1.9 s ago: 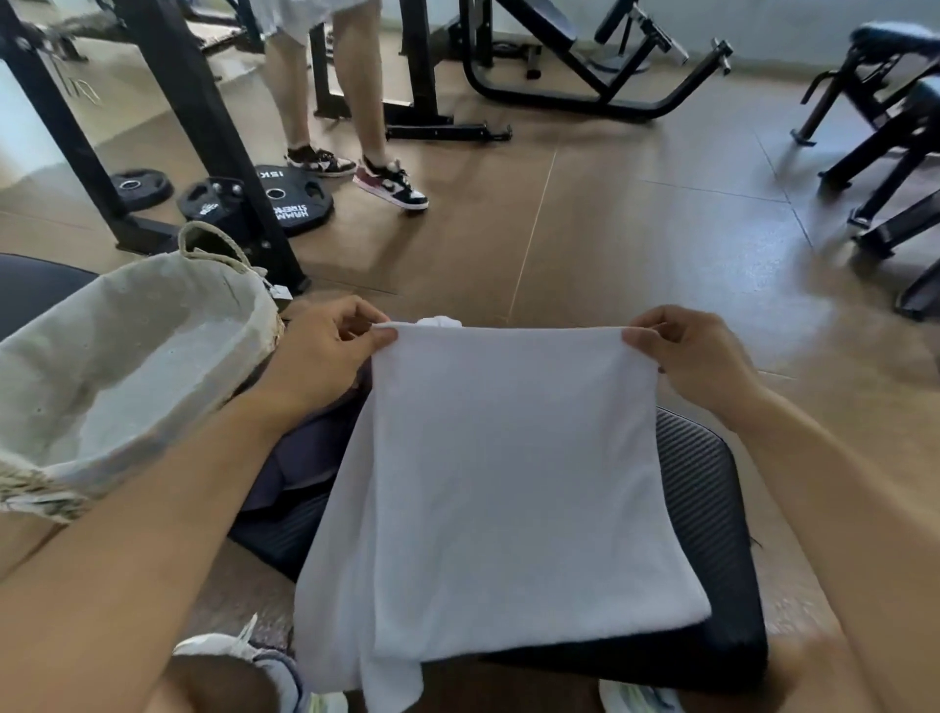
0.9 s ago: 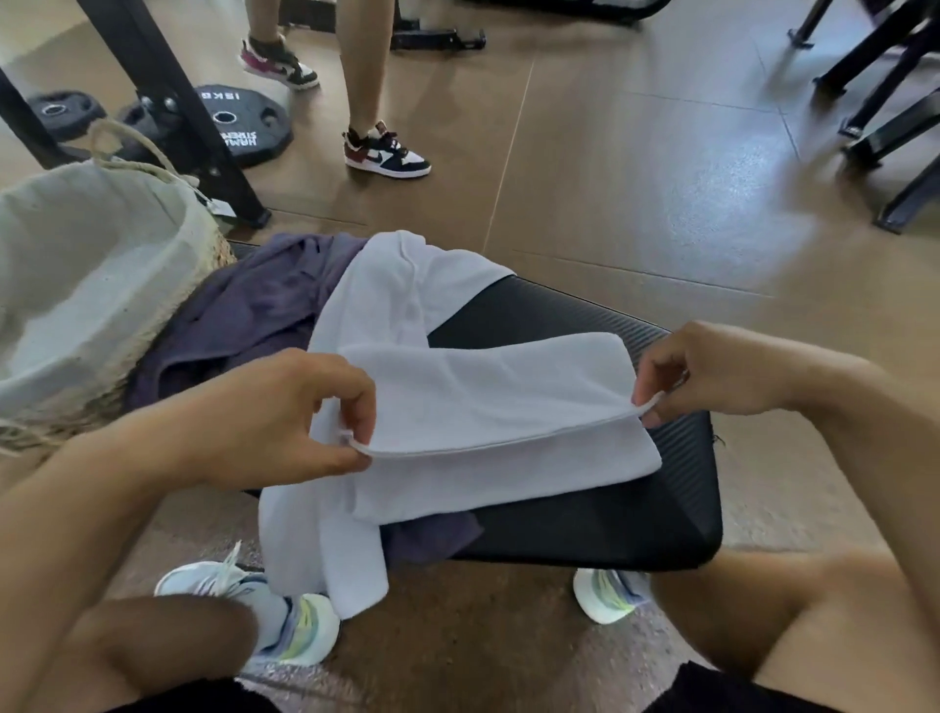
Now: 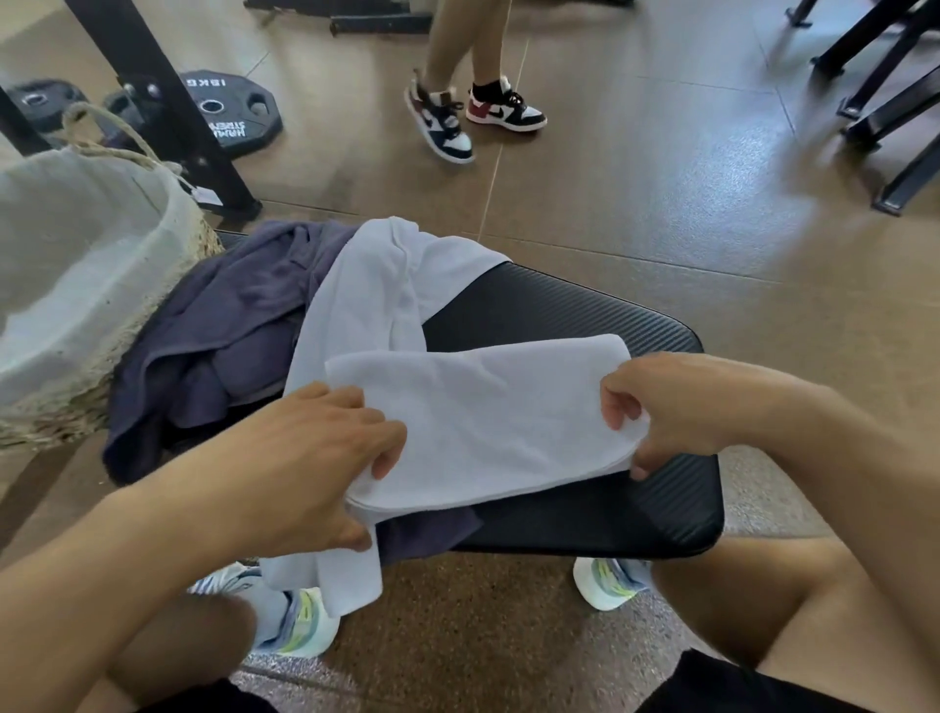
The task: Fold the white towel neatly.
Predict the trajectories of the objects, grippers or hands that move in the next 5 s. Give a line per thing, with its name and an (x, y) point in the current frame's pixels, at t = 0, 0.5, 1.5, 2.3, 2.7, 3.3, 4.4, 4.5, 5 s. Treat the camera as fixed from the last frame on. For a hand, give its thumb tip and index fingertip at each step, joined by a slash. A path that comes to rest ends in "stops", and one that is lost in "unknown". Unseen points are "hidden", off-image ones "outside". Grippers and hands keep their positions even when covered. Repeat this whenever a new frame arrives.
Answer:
white towel: (492, 423) (480, 417) (537, 446) (538, 438) (538, 434) (559, 288) (572, 380) (575, 376) (589, 369)
left hand: (369, 558)/(368, 481) (391, 468)/(374, 461) (445, 380)/(427, 364) (432, 376)/(418, 346) (419, 392)/(416, 357) (421, 313)/(414, 298) (575, 389)/(555, 311) (580, 391)/(560, 311) (599, 404)/(569, 317)
right hand: (626, 476)/(615, 421) (608, 405)/(584, 400) (642, 399)/(642, 376) (629, 398)/(649, 380) (659, 411)/(661, 379) (682, 321)/(706, 291) (649, 360)/(663, 363) (652, 352)/(653, 346) (655, 291)/(648, 290)

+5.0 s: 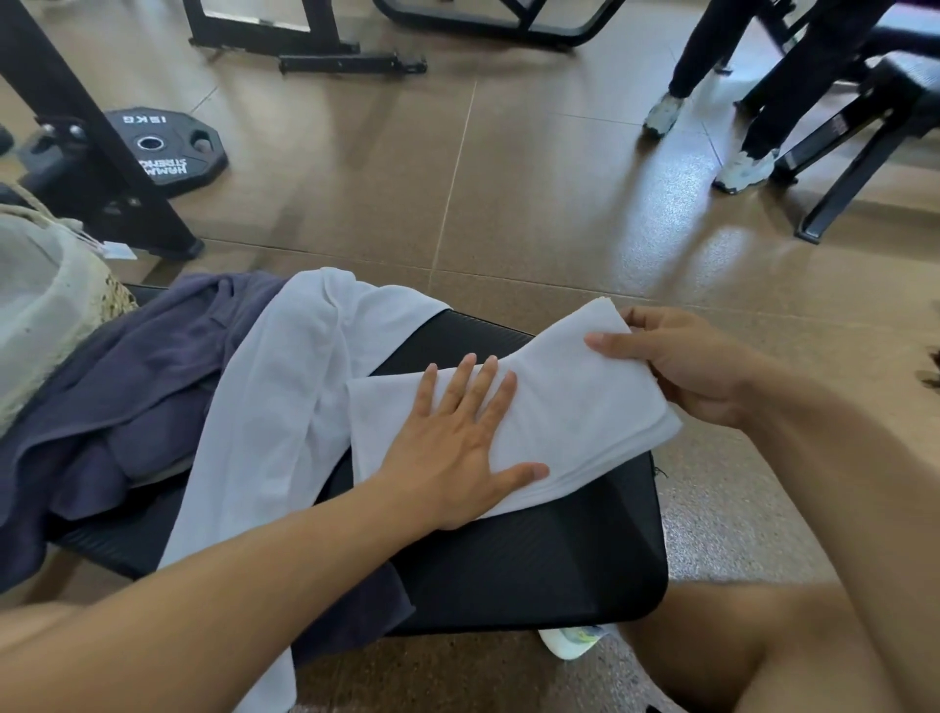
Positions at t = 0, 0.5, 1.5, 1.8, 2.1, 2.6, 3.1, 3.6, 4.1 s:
white towel: (529, 423) (441, 454) (428, 449) (407, 443) (410, 442) (458, 485) (475, 476) (460, 450) (449, 426)
left hand: (539, 460)/(508, 368) (360, 349)/(341, 273) (423, 474)/(398, 352) (413, 507)/(380, 362) (412, 514)/(385, 367) (428, 406)/(385, 386) (420, 463)/(394, 447) (422, 446)/(395, 403) (429, 425)/(400, 376)
right hand: (586, 344)/(582, 340) (419, 378)/(436, 339) (440, 380)/(429, 336) (388, 439)/(423, 353) (393, 443)/(422, 358) (456, 435)/(489, 390) (493, 450)/(491, 400) (465, 431)/(451, 372) (462, 408)/(451, 359)

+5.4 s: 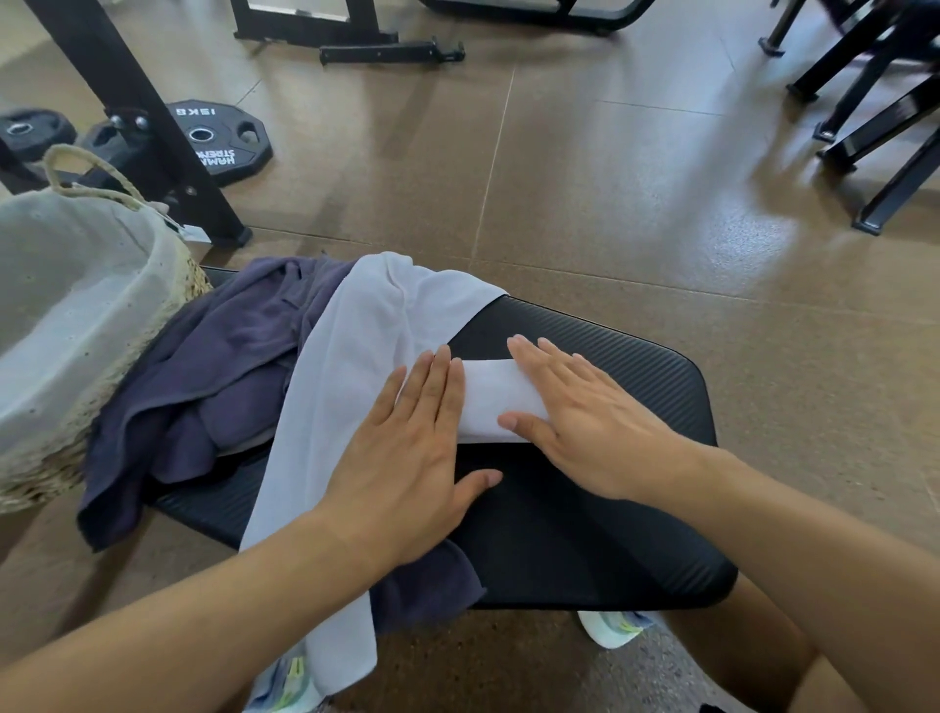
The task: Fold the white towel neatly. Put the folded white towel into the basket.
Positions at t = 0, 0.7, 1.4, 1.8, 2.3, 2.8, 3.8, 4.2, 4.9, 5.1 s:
white towel: (493, 401) (491, 397) (502, 404) (510, 367) (508, 440) (479, 449) (495, 455) (489, 457) (443, 447) (361, 400)
left hand: (498, 465)/(454, 360) (504, 464)/(450, 347) (486, 431)/(464, 368) (525, 416)/(471, 379) (483, 358)/(449, 363) (457, 375)/(456, 366) (455, 381)/(454, 370) (454, 398)/(455, 376) (409, 360)/(406, 330) (309, 311)/(311, 284)
right hand: (505, 415)/(514, 340) (492, 416)/(505, 341) (514, 432)/(538, 370) (519, 359)/(533, 296) (479, 402)/(472, 317) (470, 408)/(474, 383) (459, 433)/(478, 414) (461, 432)/(459, 397) (432, 394)/(417, 380) (376, 345)/(362, 326)

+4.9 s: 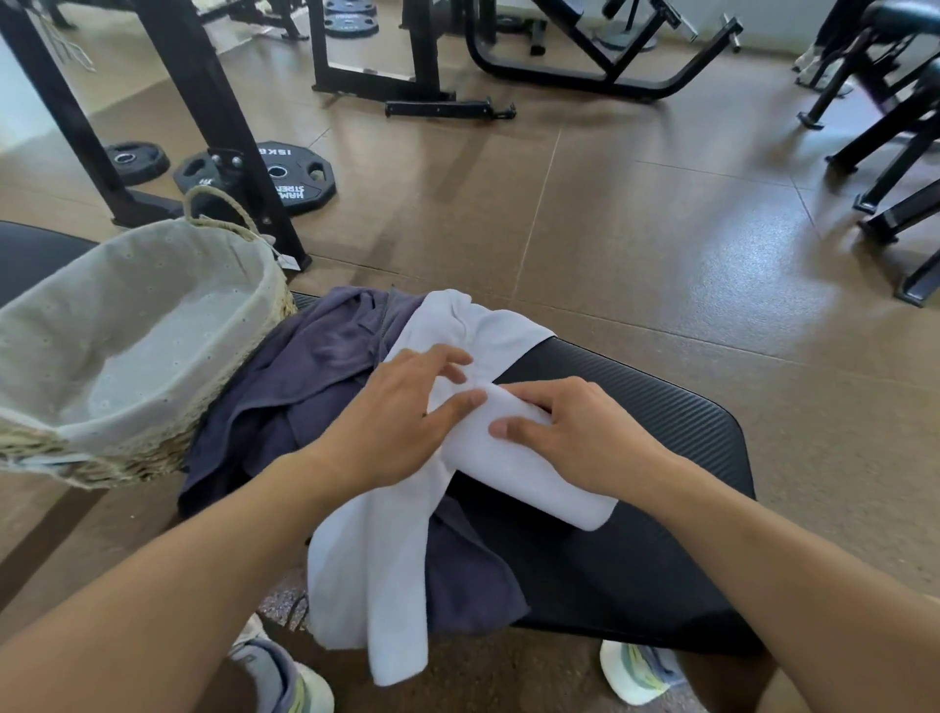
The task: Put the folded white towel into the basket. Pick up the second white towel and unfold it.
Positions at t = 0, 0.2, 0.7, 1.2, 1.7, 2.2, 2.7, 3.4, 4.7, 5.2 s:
white towel: (517, 463) (470, 415) (182, 304) (111, 344) (135, 398) (132, 393) (105, 383) stops
white towel: (394, 507) (394, 507) (394, 507) (394, 507) (394, 507) (394, 507) (394, 507) (394, 507) (530, 420) (525, 429)
purple towel: (294, 394) (294, 394) (294, 394) (294, 394) (294, 394) (294, 394) (294, 394) (294, 394) (394, 429) (312, 350)
left hand: (480, 387)/(476, 361) (404, 338)/(402, 315) (102, 300)/(75, 253) outside (6, 369)/(16, 365) outside/(26, 362) (4, 380)/(30, 358) (346, 397)/(354, 351) (386, 278)/(378, 267) (502, 392)/(500, 367)
right hand: (496, 419)/(482, 406) (455, 371)/(442, 354) (155, 267)/(150, 233) (26, 316)/(66, 294) (81, 367)/(105, 376) (93, 376)/(168, 377) (167, 398)/(142, 368) (409, 386)/(378, 365) (561, 330)/(591, 332) (499, 350)/(505, 343)

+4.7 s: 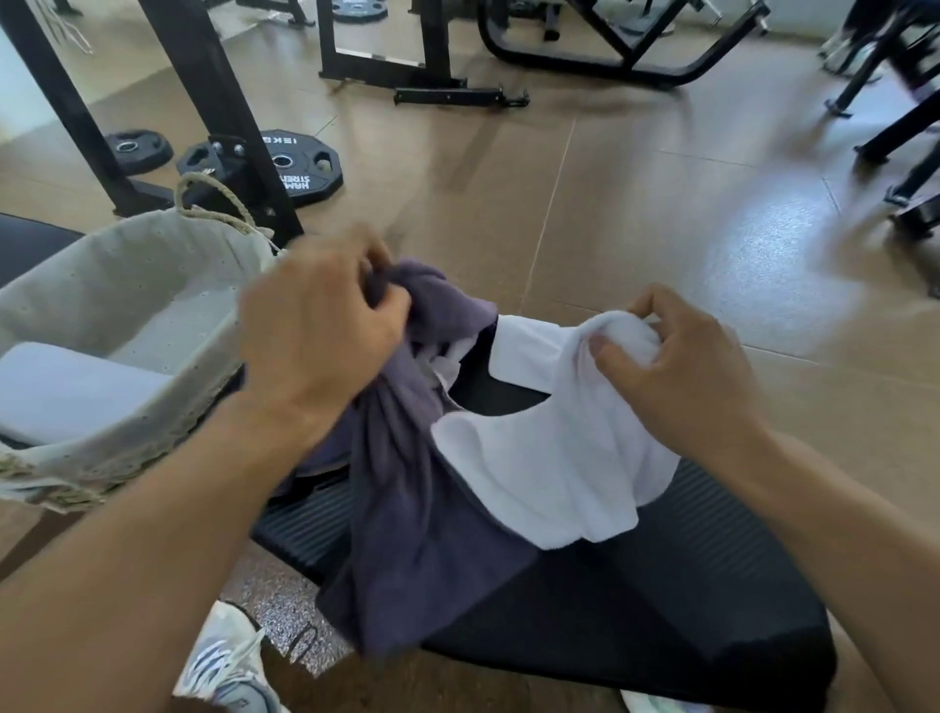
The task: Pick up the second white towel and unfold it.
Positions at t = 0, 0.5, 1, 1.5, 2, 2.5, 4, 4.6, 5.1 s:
white towel: (558, 441) (552, 453) (493, 427) (607, 507) (546, 472) (564, 497) (547, 476) (535, 517) (545, 520)
purple towel: (404, 463) (316, 388) stops
left hand: (395, 279)/(385, 266) (527, 411)/(524, 381) (459, 311)/(434, 349) (415, 366)/(428, 334) (369, 392)/(398, 400) (410, 315)/(403, 369) (467, 352)/(448, 378) (514, 427)/(492, 398) (477, 390)/(465, 365)
right hand: (595, 338)/(630, 343) (525, 364)/(533, 356) (558, 360)/(580, 356) (599, 402)/(589, 411) (641, 347)/(635, 342) (570, 412)/(589, 429) (535, 333)/(564, 368) (509, 467)/(481, 376) (528, 474)/(546, 466)

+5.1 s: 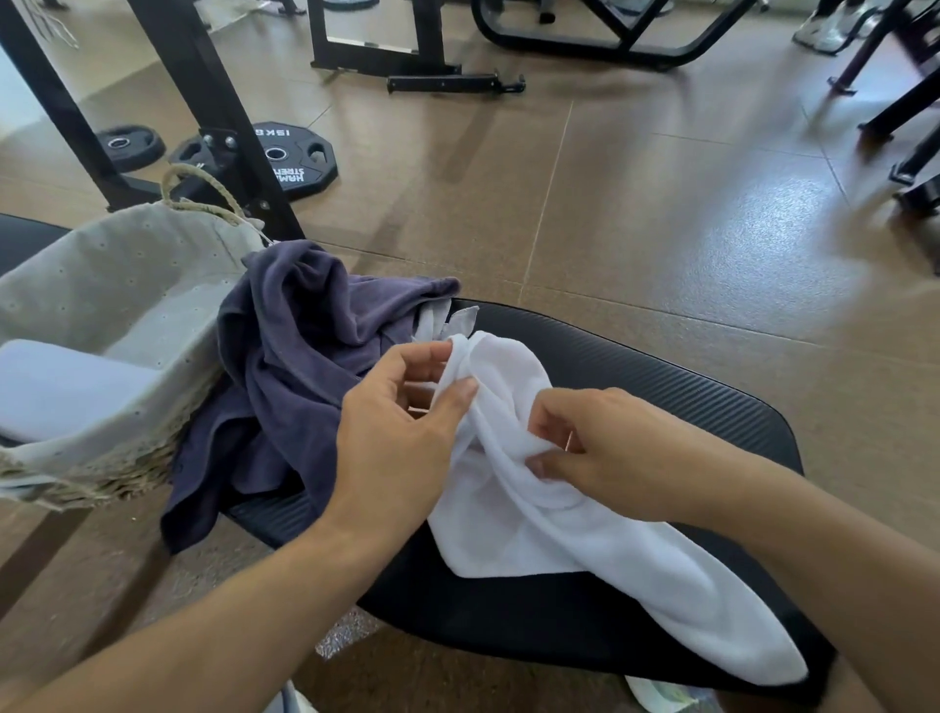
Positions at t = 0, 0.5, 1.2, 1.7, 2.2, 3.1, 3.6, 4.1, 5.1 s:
white towel: (543, 507) (565, 444) (543, 512) (549, 503) (529, 499) (540, 511) (536, 509) (540, 512) (543, 534)
left hand: (472, 377)/(460, 353) (464, 359)/(464, 371) (491, 414)/(490, 391) (482, 397)/(496, 377) (444, 364)/(446, 368) (484, 393)/(496, 380) (475, 396)/(502, 380) (506, 412)/(509, 402) (512, 465)/(499, 467)
right hand: (526, 462)/(544, 453) (615, 325)/(658, 355) (510, 448)/(488, 385) (517, 398)/(521, 391) (518, 406)/(501, 398) (501, 417)/(516, 406) (505, 406)/(506, 398) (503, 413)/(507, 404) (522, 524)/(571, 479)

